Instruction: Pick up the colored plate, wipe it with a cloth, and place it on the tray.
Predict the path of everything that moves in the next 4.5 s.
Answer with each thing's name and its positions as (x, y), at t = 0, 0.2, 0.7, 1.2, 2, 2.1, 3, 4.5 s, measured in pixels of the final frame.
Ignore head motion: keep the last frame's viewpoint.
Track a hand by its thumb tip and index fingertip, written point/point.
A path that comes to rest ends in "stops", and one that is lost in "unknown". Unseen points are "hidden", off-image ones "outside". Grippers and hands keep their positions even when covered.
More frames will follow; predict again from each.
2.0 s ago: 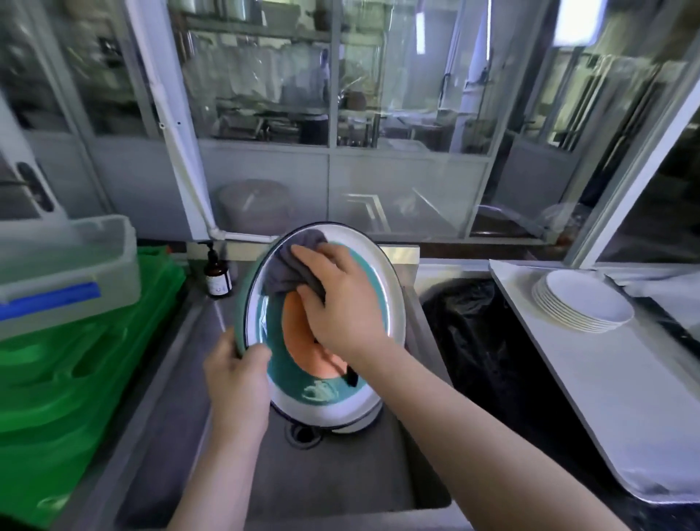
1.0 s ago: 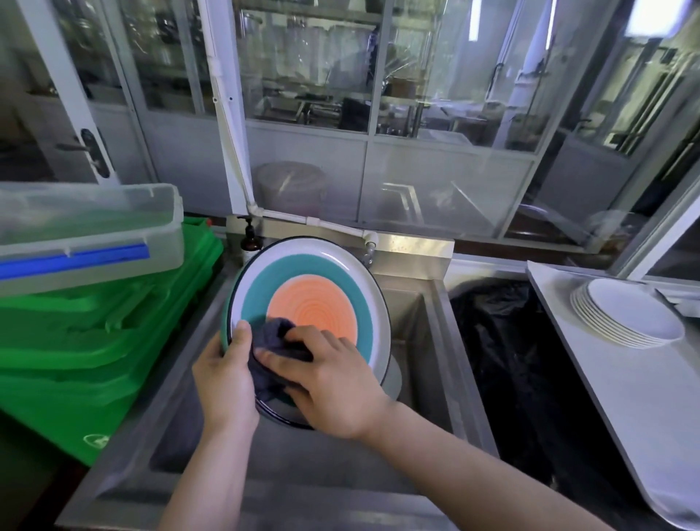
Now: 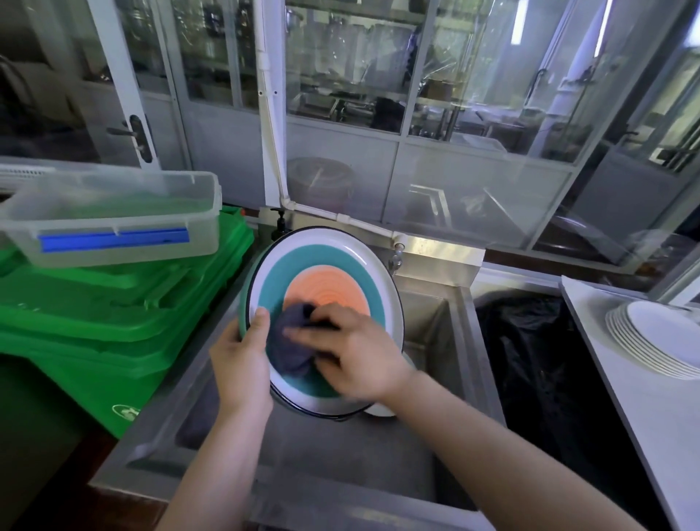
teal and orange plate: (323, 321) (329, 318) (317, 322) (304, 322) (300, 328) (299, 327) (319, 337) (301, 337)
dark gray cloth: (295, 339) (374, 279) (307, 375) (297, 383) (342, 323) (305, 351) (287, 286) (360, 427)
left hand: (259, 309)/(268, 313) (264, 305)/(274, 304) (250, 313)/(258, 310) (246, 307)/(258, 315) (248, 311)/(253, 299) (246, 312)/(252, 303) (261, 313)/(270, 326) (252, 327)/(257, 335)
right hand: (320, 352)/(290, 330) (372, 280)/(368, 248) (338, 382)/(297, 387) (320, 395)/(283, 403) (358, 348)/(330, 323) (328, 377)/(294, 358) (295, 302)/(287, 270) (333, 400)/(325, 401)

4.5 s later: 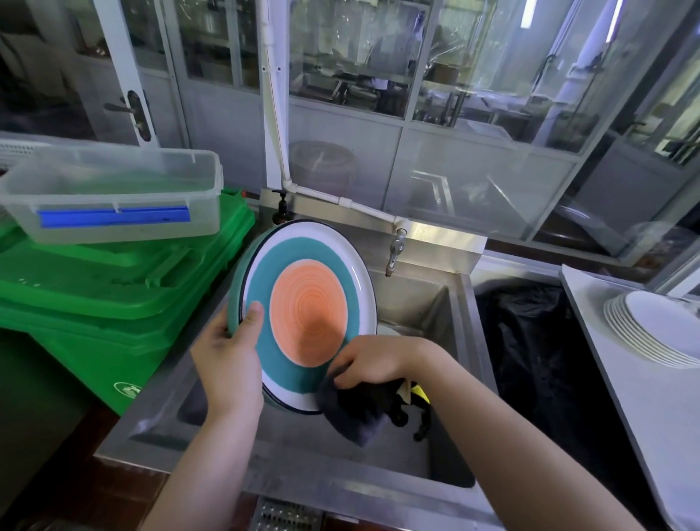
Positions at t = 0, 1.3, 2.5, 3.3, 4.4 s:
teal and orange plate: (305, 315) (337, 262) (329, 210) (296, 200) (345, 205)
dark gray cloth: (361, 405) (377, 331) (401, 283) (366, 263) (292, 239)
left hand: (257, 304)/(261, 312) (353, 312)/(361, 267) (290, 211)/(271, 188) (260, 215)/(235, 220) (304, 272)/(291, 275)
right hand: (335, 379)/(327, 380) (389, 267)/(373, 259) (408, 263)/(426, 243) (376, 285)/(364, 248) (290, 274)/(283, 227)

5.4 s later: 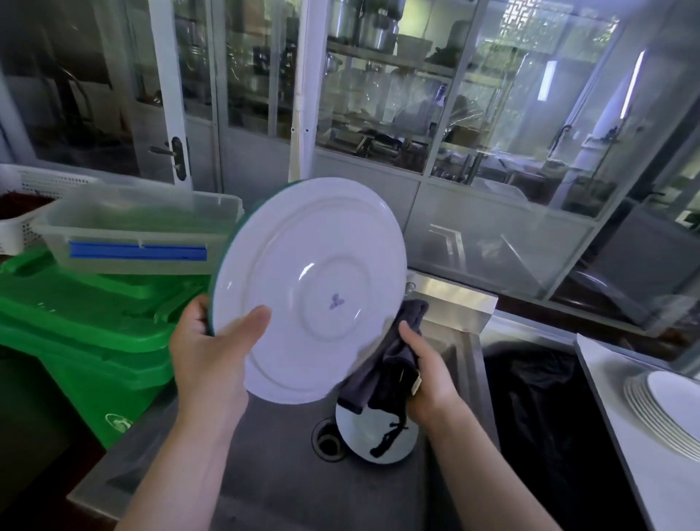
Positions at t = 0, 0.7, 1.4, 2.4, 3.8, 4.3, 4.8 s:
teal and orange plate: (310, 290) (331, 278) (334, 205) (338, 198) (347, 293) (332, 276) (325, 275)
dark gray cloth: (387, 367) (447, 324) (405, 325) (384, 260) (381, 261) (339, 345) (399, 363)
left hand: (269, 314)/(243, 299) (262, 272)/(250, 255) (272, 230)/(260, 228) (286, 214)/(269, 215) (330, 298)/(310, 287) (292, 271)/(273, 281) (285, 267)/(269, 271)
right hand: (393, 324)/(381, 323) (420, 297)/(421, 277) (401, 273)/(397, 266) (372, 286)/(391, 236) (375, 269)/(388, 222) (333, 359)/(326, 318) (416, 322)/(414, 314)

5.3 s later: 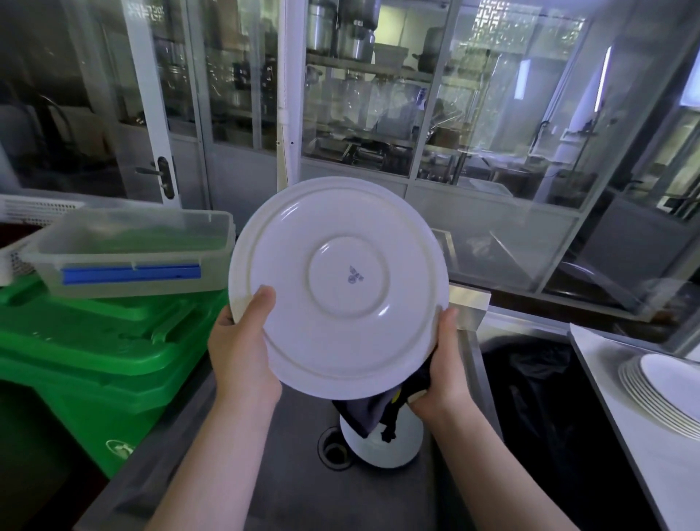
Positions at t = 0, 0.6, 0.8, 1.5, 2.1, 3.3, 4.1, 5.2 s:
teal and orange plate: (339, 287) (361, 294) (347, 297) (342, 346) (348, 386) (410, 455) (652, 527) outside
dark gray cloth: (383, 405) (410, 381) (387, 331) (393, 381) (463, 423) outside stops
left hand: (271, 291)/(268, 289) (294, 312)/(313, 324) (293, 301)/(331, 322) (320, 378)/(334, 361) (320, 411)/(334, 393) (359, 459)/(380, 452) (609, 479)/(595, 435) outside/(638, 466)
right hand: (442, 304)/(395, 309) (381, 313)/(404, 293) (349, 352)/(367, 316) (414, 401)/(373, 366) (477, 436)/(472, 394) (488, 527)/(483, 518) outside outside

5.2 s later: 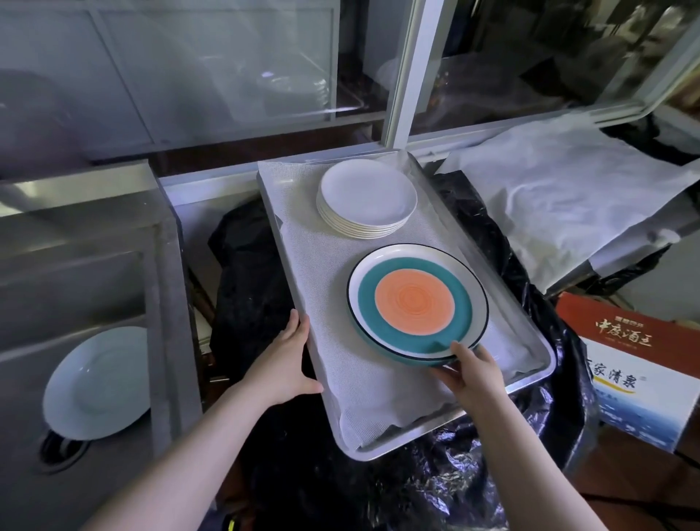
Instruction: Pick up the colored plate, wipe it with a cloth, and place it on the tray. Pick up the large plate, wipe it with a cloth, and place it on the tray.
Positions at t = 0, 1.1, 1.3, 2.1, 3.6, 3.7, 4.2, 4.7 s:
large pale blue-white plate: (101, 382) (101, 382) (101, 382) (101, 382) (93, 377) (87, 381) outside outside
left hand: (323, 385)/(303, 308) (221, 405)/(228, 370) (114, 444)/(129, 413) outside outside outside outside outside
right hand: (449, 345)/(450, 340) (357, 383)/(349, 371) (271, 408)/(262, 398) (60, 491)/(58, 485) (96, 407)/(118, 405) (93, 408)/(113, 405) (13, 447)/(16, 446) outside

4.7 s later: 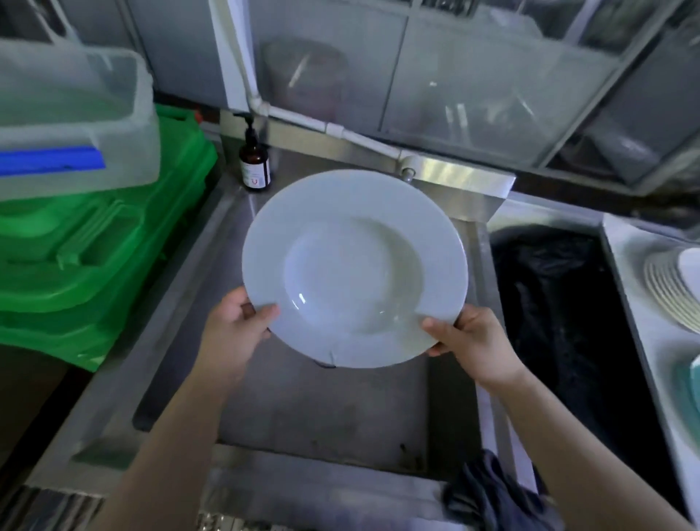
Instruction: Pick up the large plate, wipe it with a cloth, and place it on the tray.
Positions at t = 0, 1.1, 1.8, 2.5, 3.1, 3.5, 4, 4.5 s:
dark gray cloth: (492, 495) (492, 495) (492, 495) (492, 495) (492, 495) (473, 487) (638, 451) (422, 442)
large pale blue-white plate: (354, 269) (425, 259) (392, 197) (571, 355) (461, 456) (425, 422) (417, 432) (442, 429)
left hand: (279, 307)/(277, 289) (280, 273)/(277, 256) (243, 248)/(226, 222) (494, 403)/(538, 375) outside/(429, 461) (355, 524)/(379, 424) outside/(377, 472) outside/(428, 483)
right hand: (423, 317)/(413, 314) (531, 317)/(532, 318) (523, 263)/(524, 266) outside/(666, 383) (509, 471)/(504, 438) (494, 520)/(480, 469) outside (455, 502)/(407, 450)

